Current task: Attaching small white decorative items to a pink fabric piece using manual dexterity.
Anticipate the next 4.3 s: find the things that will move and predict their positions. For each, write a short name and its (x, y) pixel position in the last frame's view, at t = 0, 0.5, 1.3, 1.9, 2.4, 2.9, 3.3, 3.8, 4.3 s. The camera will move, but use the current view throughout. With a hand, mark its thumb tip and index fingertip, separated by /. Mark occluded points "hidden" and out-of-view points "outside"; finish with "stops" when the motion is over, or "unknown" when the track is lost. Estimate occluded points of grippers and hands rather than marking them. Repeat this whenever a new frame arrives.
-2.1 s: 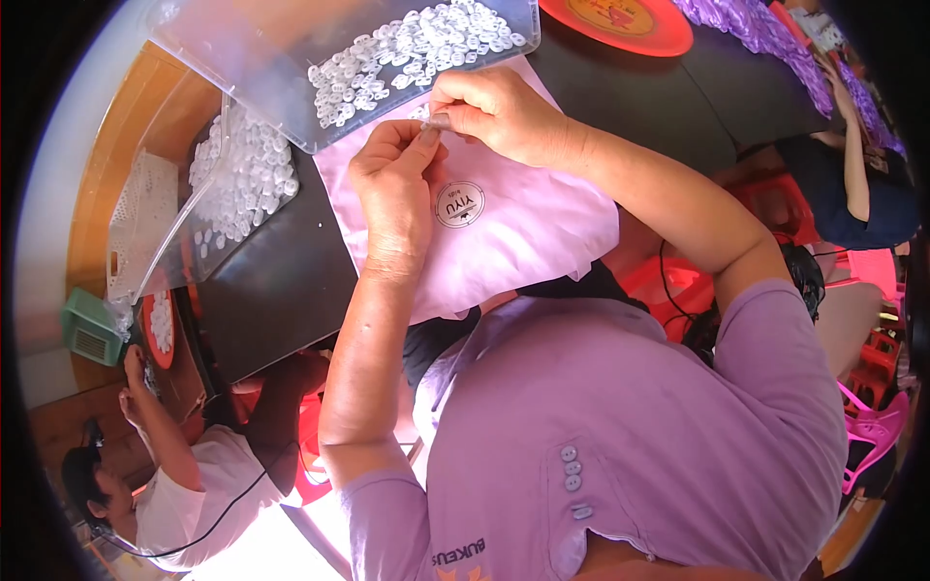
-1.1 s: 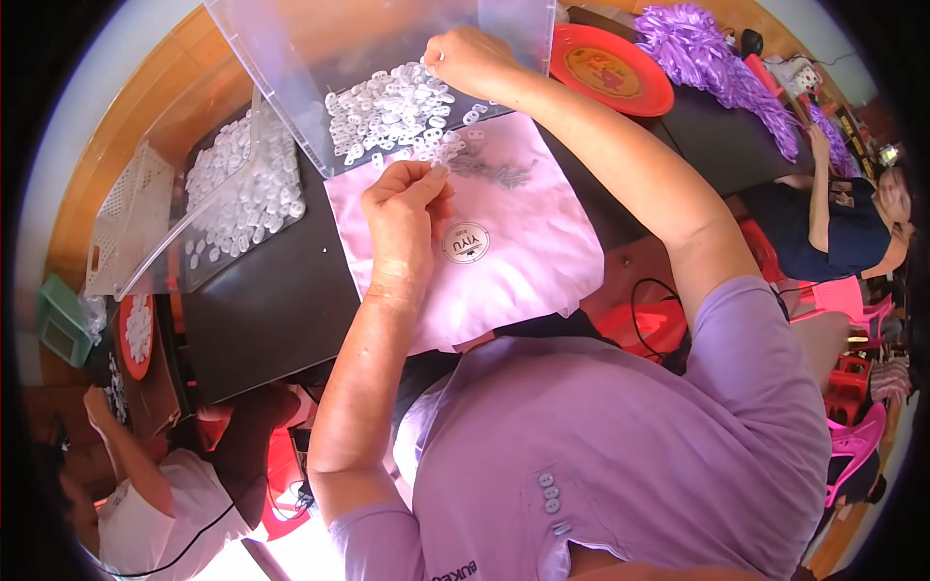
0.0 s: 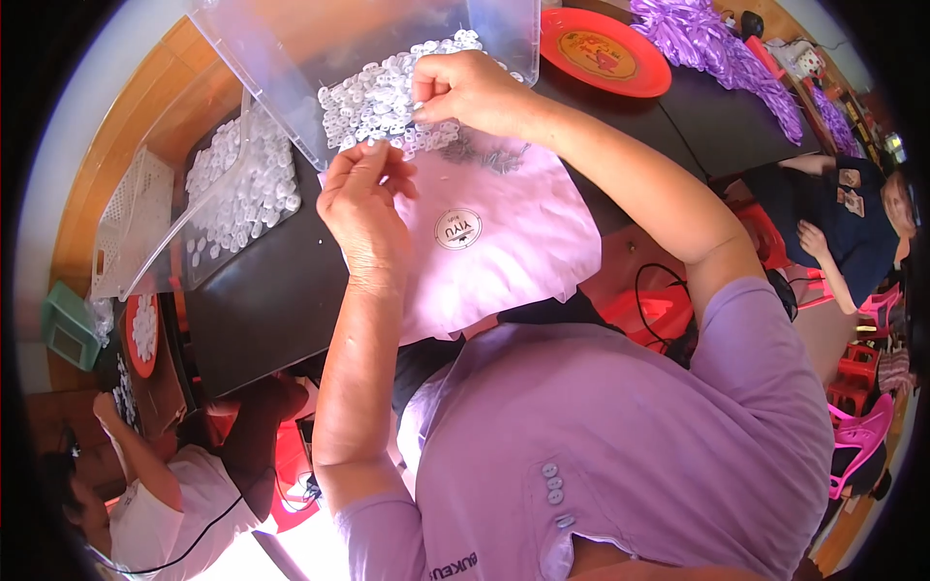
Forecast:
small white oval plastic piece: (417, 107) hidden hidden (405, 124) (400, 133) (396, 143) (412, 119) (541, 109) (543, 108)
small translucent plastic piece: (381, 142) hidden hidden (392, 145) (397, 144) (395, 150) (401, 139) (408, 149) (419, 151)
left hand: (383, 145)/(388, 147) (334, 151)/(352, 142) (345, 151)/(365, 146) (384, 146)/(387, 146) (393, 144)/(398, 147) (394, 149)/(401, 155) (395, 141)/(401, 145) (402, 149)/(406, 152) (413, 151)/(417, 156)
right hand: (419, 118)/(428, 108) (389, 204)/(393, 197) (400, 207)/(400, 201) (408, 114)/(405, 123) (408, 127)/(408, 137) (401, 143)/(407, 154) (420, 117)/(424, 128) (546, 112)/(560, 106) (547, 111)/(561, 110)

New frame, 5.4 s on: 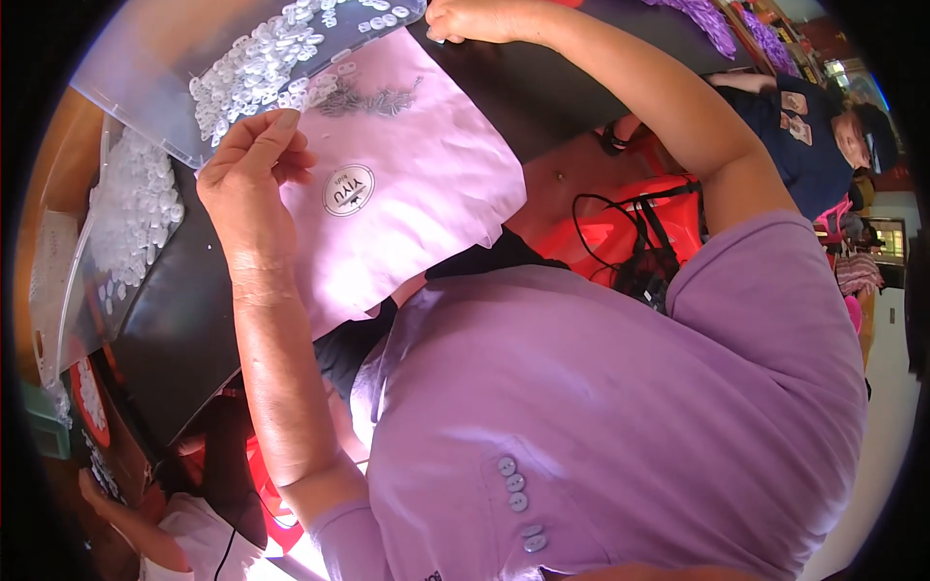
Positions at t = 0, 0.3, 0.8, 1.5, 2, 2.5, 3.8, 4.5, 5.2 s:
small white oval plastic piece: (434, 38) (431, 43) (368, 59) (322, 110) (324, 122) (330, 115) (261, 98) (263, 107) (264, 122)
small translucent plastic piece: (294, 112) (300, 112) (322, 110) hidden hidden hidden hidden hidden hidden
left hand: (287, 114)/(294, 117) (291, 117)/(295, 118) (317, 119)/(317, 102) (342, 127)/(320, 99) (355, 135)/(325, 114) (350, 128)/(323, 111) (283, 104)/(257, 90) (278, 115)/(259, 94) (271, 130)/(260, 106)
right hand: (441, 43)/(453, 39) (434, 46)/(454, 42) (371, 55)/(397, 78) (326, 109)/(375, 126) (331, 117)/(356, 143) (339, 100)/(350, 124) (264, 91)/(283, 109) (264, 101)/(277, 117) (263, 112)/(266, 119)

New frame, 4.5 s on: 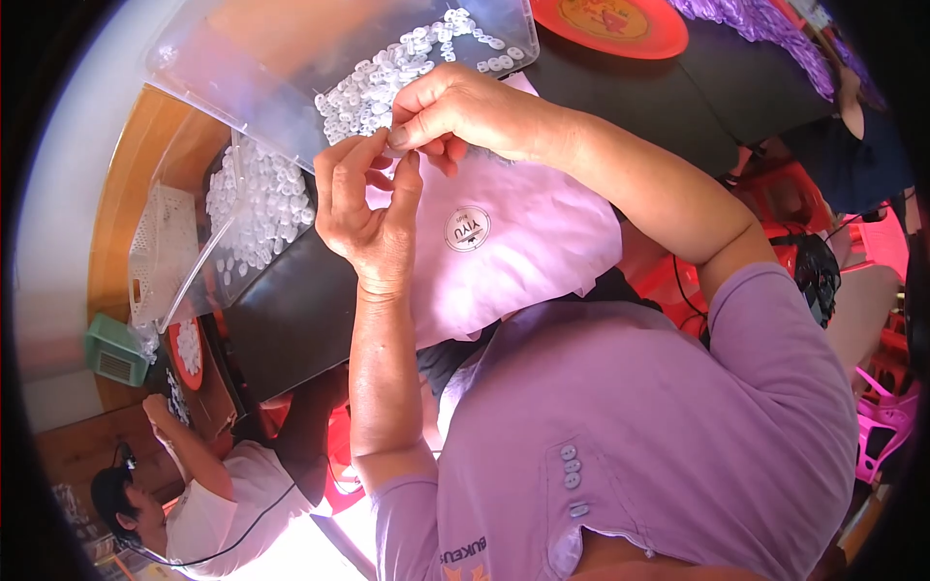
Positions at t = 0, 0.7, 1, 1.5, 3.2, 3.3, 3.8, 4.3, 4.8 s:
left hand: (406, 154)/(388, 136) (400, 164)/(388, 143) (415, 164)/(395, 137) (412, 176)/(401, 160) (407, 148)/(384, 153) (398, 148)/(388, 146) (416, 157)/(391, 135) (416, 162)/(390, 156) (417, 160)/(389, 151)
right hand: (393, 142)/(405, 155) (393, 151)/(394, 154) (410, 150)/(386, 132) (415, 157)/(394, 139) (397, 133)/(381, 125) (396, 130)/(379, 122) (400, 141)/(373, 115) (401, 155)/(372, 126) (395, 141)/(407, 149)

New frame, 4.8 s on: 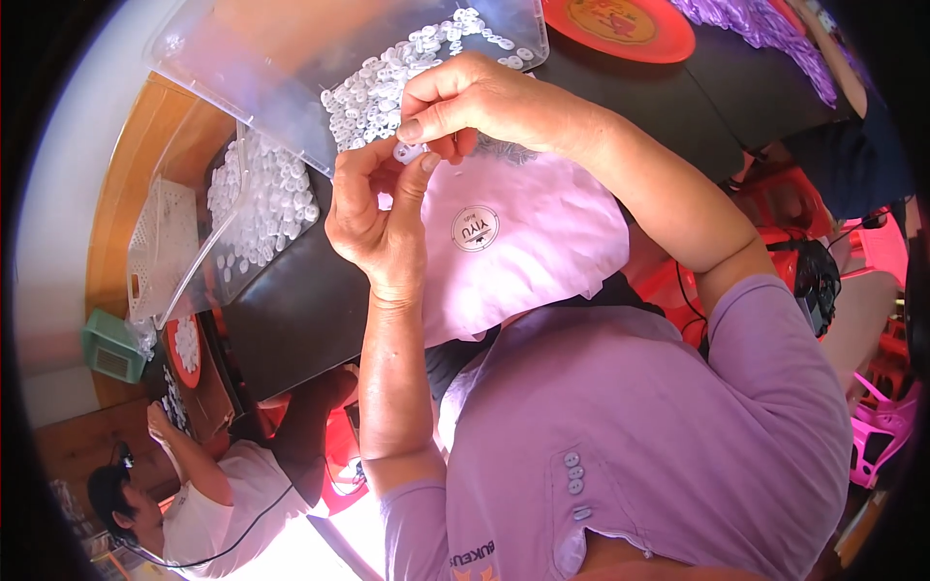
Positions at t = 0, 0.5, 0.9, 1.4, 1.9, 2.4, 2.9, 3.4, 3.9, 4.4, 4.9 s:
small white oval plastic piece: (407, 150) (400, 159) (409, 139) (414, 141) (406, 147) (407, 138) (411, 146) (335, 161) hidden hidden hidden
left hand: (426, 158)/(397, 148) (418, 158)/(396, 151) (432, 155)/(397, 141) (430, 154)/(400, 143) (434, 148)/(397, 144) (432, 149)/(392, 140) (434, 150)/(398, 152) (357, 159)/(328, 163) (196, 195)/(180, 195) (395, 184)/(387, 183) (446, 157)/(449, 152)
right hand: (405, 137)/(416, 147) (400, 150)/(418, 161) (408, 123)/(422, 138) (412, 128)/(425, 142) (407, 135)/(421, 147) (405, 125)/(426, 138) (410, 130)/(429, 146) (424, 166)/(422, 162) (464, 158)/(449, 159) (437, 74)/(452, 82) (443, 94)/(441, 95)

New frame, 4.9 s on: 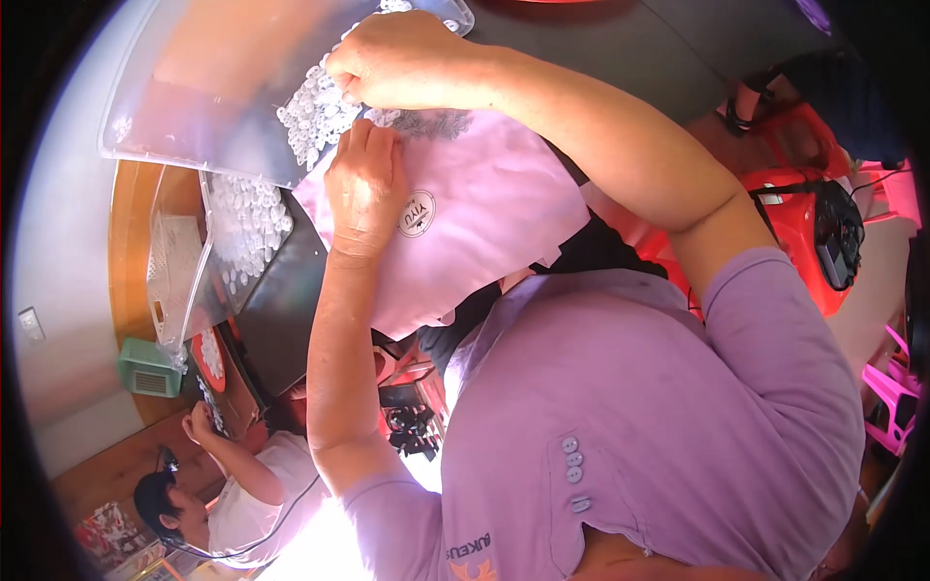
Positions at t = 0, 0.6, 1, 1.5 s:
left hand: (395, 146)/(396, 140) (385, 156)/(381, 153) (371, 150)/(366, 149) (331, 151)/(347, 149)
right hand: (370, 90)/(371, 90) (371, 90)/(372, 91) (362, 96)/(375, 91) (345, 142)/(340, 138)

